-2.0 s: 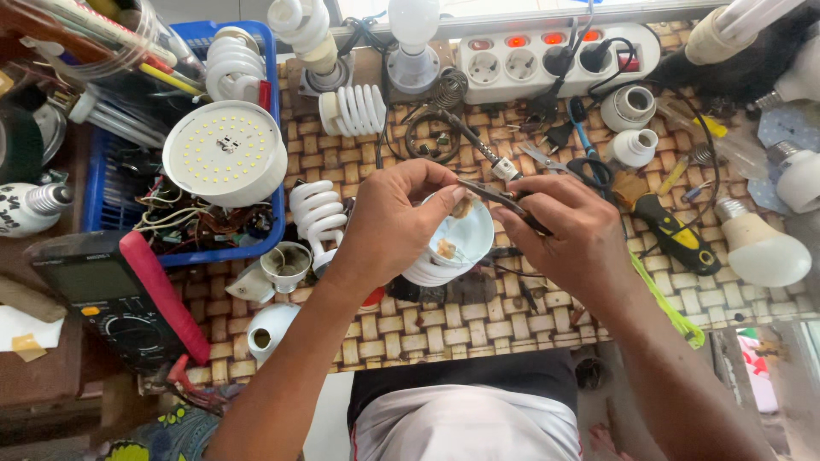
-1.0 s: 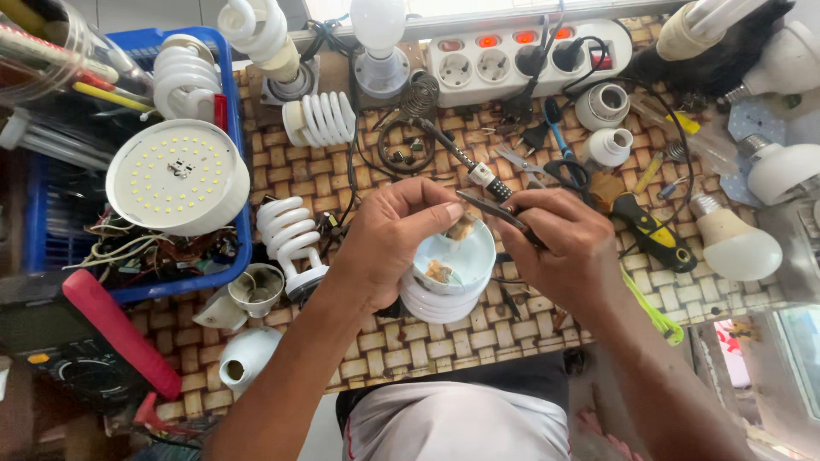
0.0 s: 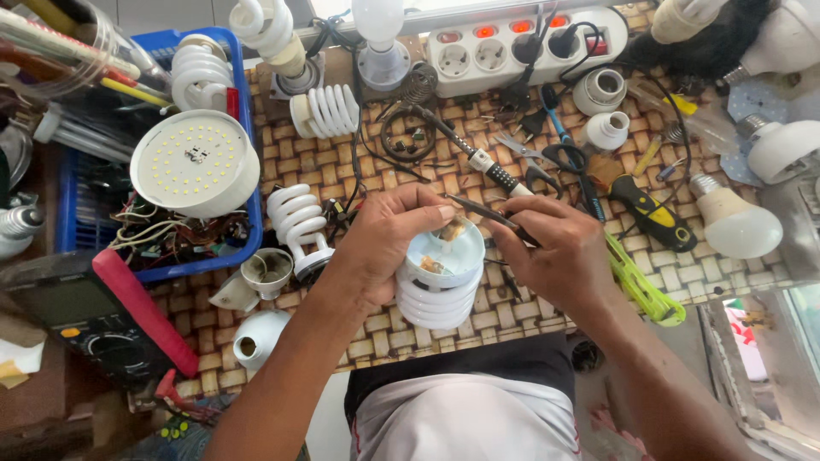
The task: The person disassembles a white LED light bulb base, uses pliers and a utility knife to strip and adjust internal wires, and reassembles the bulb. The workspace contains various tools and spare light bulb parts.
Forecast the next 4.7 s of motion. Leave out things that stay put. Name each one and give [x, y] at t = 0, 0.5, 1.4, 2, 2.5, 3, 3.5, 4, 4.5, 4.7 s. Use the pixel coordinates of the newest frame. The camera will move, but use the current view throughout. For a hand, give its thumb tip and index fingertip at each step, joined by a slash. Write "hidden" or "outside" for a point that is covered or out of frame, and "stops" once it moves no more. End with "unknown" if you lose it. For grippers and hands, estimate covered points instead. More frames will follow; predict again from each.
white spiral bulb with open base: [441, 271] [442, 269] [437, 271] [444, 276] [443, 277] [446, 275] [456, 269] [457, 268] [463, 266] [469, 268]
dark needle-nose pliers: [492, 216] [496, 214] [496, 224] [506, 228] [509, 214] [545, 184] [509, 187] [512, 169] [481, 186] [482, 185]
left hand: [458, 217]/[454, 212] [455, 213]/[452, 208] [450, 219]/[452, 213] [464, 223]/[463, 219] [463, 225]/[462, 218] [453, 211]/[451, 216] [445, 199]/[457, 217] [454, 204]/[466, 209] [460, 200]/[469, 211] [478, 228]/[475, 214]
right hand: [492, 223]/[513, 241] [492, 221]/[509, 234] [492, 232]/[502, 236] [498, 230]/[511, 237] [504, 219]/[519, 237] [514, 213]/[519, 215] [478, 222]/[479, 218] [482, 211]/[486, 217] [468, 196]/[484, 197] [468, 198]/[482, 197]

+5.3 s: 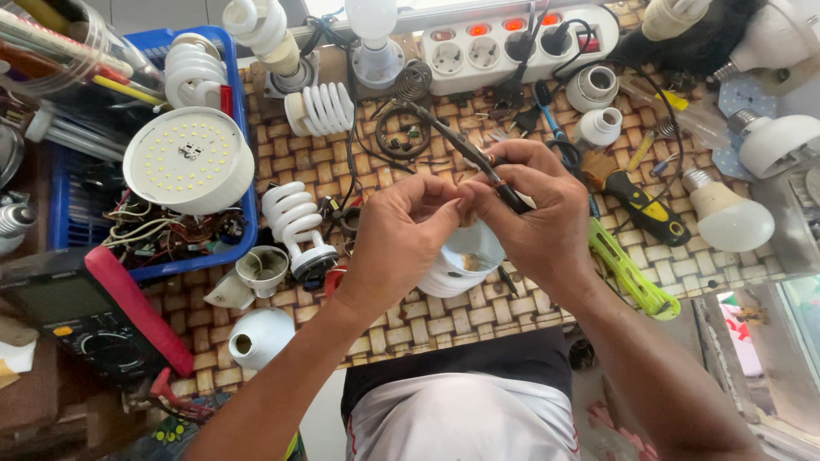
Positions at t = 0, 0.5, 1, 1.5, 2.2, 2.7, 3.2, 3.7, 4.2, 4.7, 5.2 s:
white spiral bulb with open base: [464, 260] [462, 260] [458, 270] [459, 273] [448, 281] [447, 274] [448, 275] [443, 294] [454, 302] [448, 296] [448, 291]
dark needle-nose pliers: [489, 173] [527, 173] [514, 212] [517, 218] [507, 225] [505, 210] [504, 211] [607, 136] [518, 231] [510, 218] [514, 230]
left hand: [470, 201]/[466, 197] [466, 208]/[469, 203] [479, 222]/[479, 218] [477, 225]/[476, 222] [477, 229]/[474, 224] [471, 219]/[468, 211] [464, 215]/[462, 210] [460, 237]/[453, 236] [474, 243]/[473, 235] [465, 232]/[463, 227] [464, 233]/[460, 230]
right hand: [465, 181]/[476, 179] [499, 182]/[505, 184] [503, 216]/[507, 214] [507, 216]/[527, 231] [503, 225]/[518, 233] [497, 215]/[513, 229] [494, 216]/[507, 235] [597, 141]/[577, 166] [504, 234]/[504, 240] [500, 221]/[507, 243] [501, 230]/[503, 236]

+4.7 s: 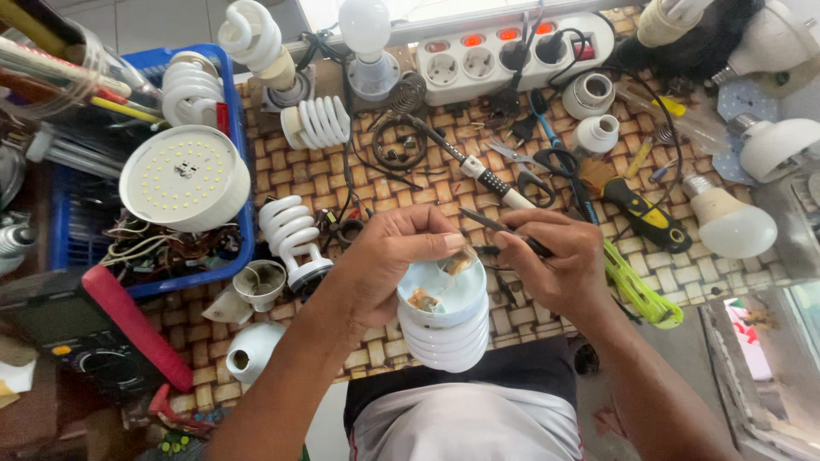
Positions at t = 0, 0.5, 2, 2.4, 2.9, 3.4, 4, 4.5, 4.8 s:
white spiral bulb with open base: [443, 310] [443, 305] [442, 329] [463, 261] [474, 245] [463, 249] stops
dark needle-nose pliers: [505, 230] [508, 243] [601, 157] [526, 183] [525, 161] [517, 222] stops
left hand: [459, 245]/[457, 240] [458, 247]/[454, 243] [461, 271]/[451, 271] [448, 198]/[447, 205] [524, 282]/[469, 203] [510, 289]/[453, 206] [505, 291]/[454, 212] stops
right hand: [495, 233]/[503, 256] [495, 243]/[498, 249] [594, 164]/[568, 204] [523, 210]/[506, 243] [518, 190]/[491, 199] [516, 229]/[528, 230] [510, 232]/[534, 249] [505, 233]/[527, 247] [511, 231]/[528, 246]

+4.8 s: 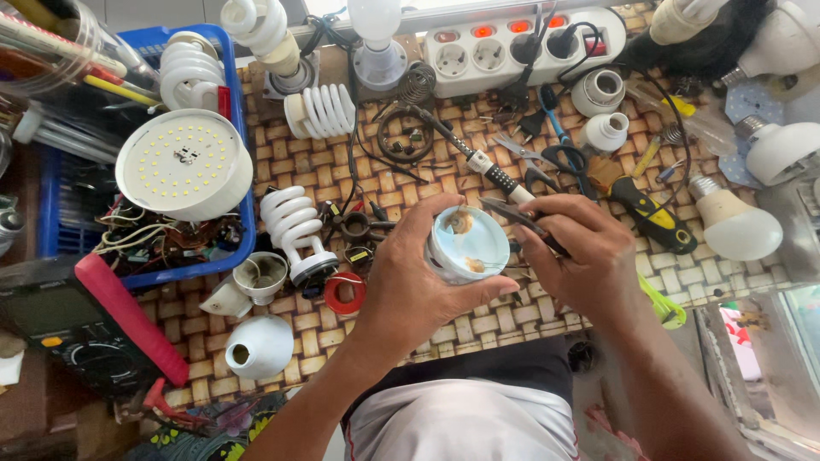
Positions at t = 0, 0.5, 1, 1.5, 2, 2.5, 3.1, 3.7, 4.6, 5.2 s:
white spiral bulb with open base: [468, 246] [468, 247] [453, 265] [451, 272] [449, 281] [449, 281] [452, 278] [456, 278] [443, 313] [391, 311]
dark needle-nose pliers: [524, 223] [513, 222] [514, 224] [512, 233] [507, 238] [505, 240] [505, 245] [504, 248] [539, 199] [479, 214]
left hand: [509, 288]/[461, 206] [511, 290]/[459, 206] [493, 294]/[457, 214] [486, 296]/[460, 224] [477, 301]/[458, 233] [478, 301]/[458, 235] [488, 310]/[455, 234] [483, 321]/[464, 236] [433, 360]/[473, 286] [387, 346]/[409, 257]
right hand: [519, 225]/[535, 241] [509, 230]/[535, 243] [512, 228]/[522, 230] [509, 234]/[531, 250] [502, 237]/[512, 238] [500, 239]/[518, 248] [506, 245]/[524, 250] [507, 251]/[526, 246] [536, 202]/[552, 218] [473, 229]/[484, 217]

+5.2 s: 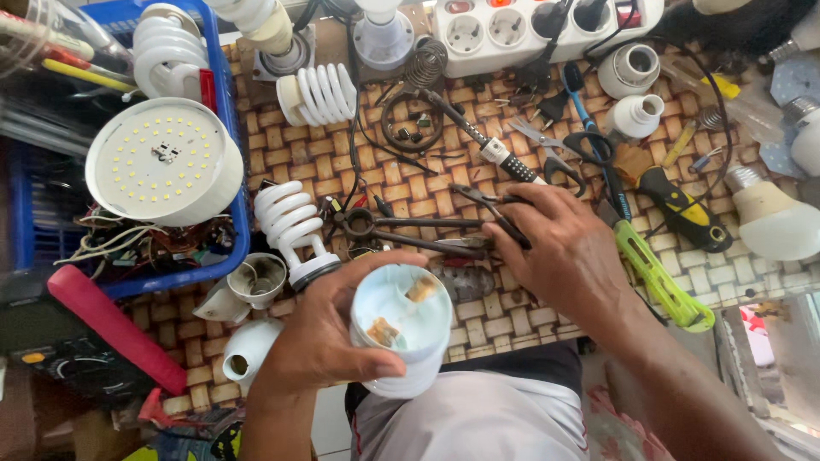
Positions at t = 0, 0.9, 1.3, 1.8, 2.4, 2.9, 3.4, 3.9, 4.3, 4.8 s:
white spiral bulb with open base: [401, 325] [378, 327] [376, 328] [411, 310] [463, 289] [561, 336] [435, 349] [374, 374] [362, 350] [433, 323]
lime green utility knife: [659, 275] [659, 275] [659, 275] [659, 275] [661, 262] [639, 254] [661, 291] stops
dark cylindrical metal tool: [464, 282] [464, 282] [464, 282] [464, 282] [464, 282] [464, 282] [464, 282] [427, 295] [504, 235] [555, 228]
left hand: [399, 370]/[420, 261] [385, 367]/[387, 262] [381, 368]/[386, 260] [413, 340]/[414, 238] [478, 308]/[469, 224] [595, 377]/[575, 281] [459, 391]/[439, 287] [391, 408]/[366, 303] [375, 381]/[349, 280] [458, 352]/[438, 260]
right hand: [489, 226]/[501, 213] [490, 269]/[483, 241] [501, 259]/[493, 241] [539, 270]/[538, 257] [627, 258]/[638, 234] [620, 246]/[633, 218] [480, 296]/[487, 272] [446, 307]/[451, 277] [519, 253]/[531, 228] [561, 245]/[575, 224]

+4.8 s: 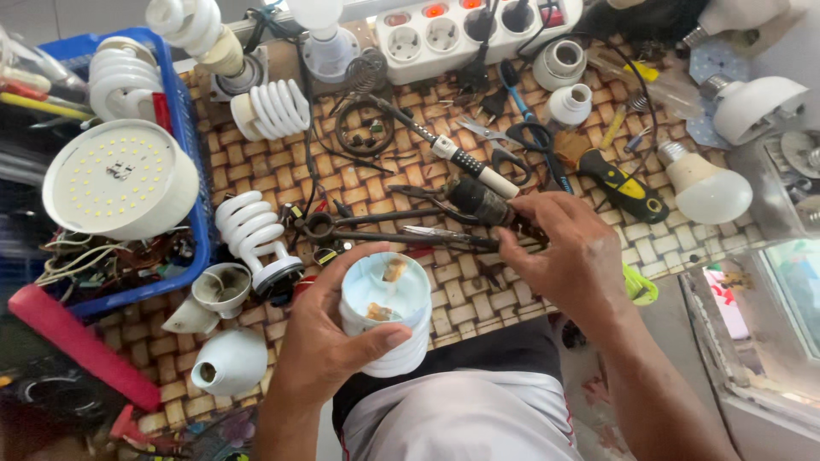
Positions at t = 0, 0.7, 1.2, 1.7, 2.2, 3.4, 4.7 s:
white spiral bulb with open base: [386, 309] [324, 331] [330, 348] [350, 312] [436, 283] [449, 309] [406, 334]
dark cylindrical metal tool: [491, 209] [508, 190] [456, 226] [437, 217] [479, 217] [465, 216] [403, 222]
left hand: [407, 332]/[389, 251] [332, 360]/[314, 268] [342, 392]/[327, 290] [360, 335]/[331, 254] [454, 303]/[423, 223] [466, 345]/[458, 255] [418, 358]/[420, 280]
right hand: [507, 227]/[516, 206] [521, 213]/[535, 189] [474, 249]/[484, 224] [444, 243]/[457, 218] [511, 236]/[517, 223] [532, 255]/[489, 234] [474, 265]/[439, 239]

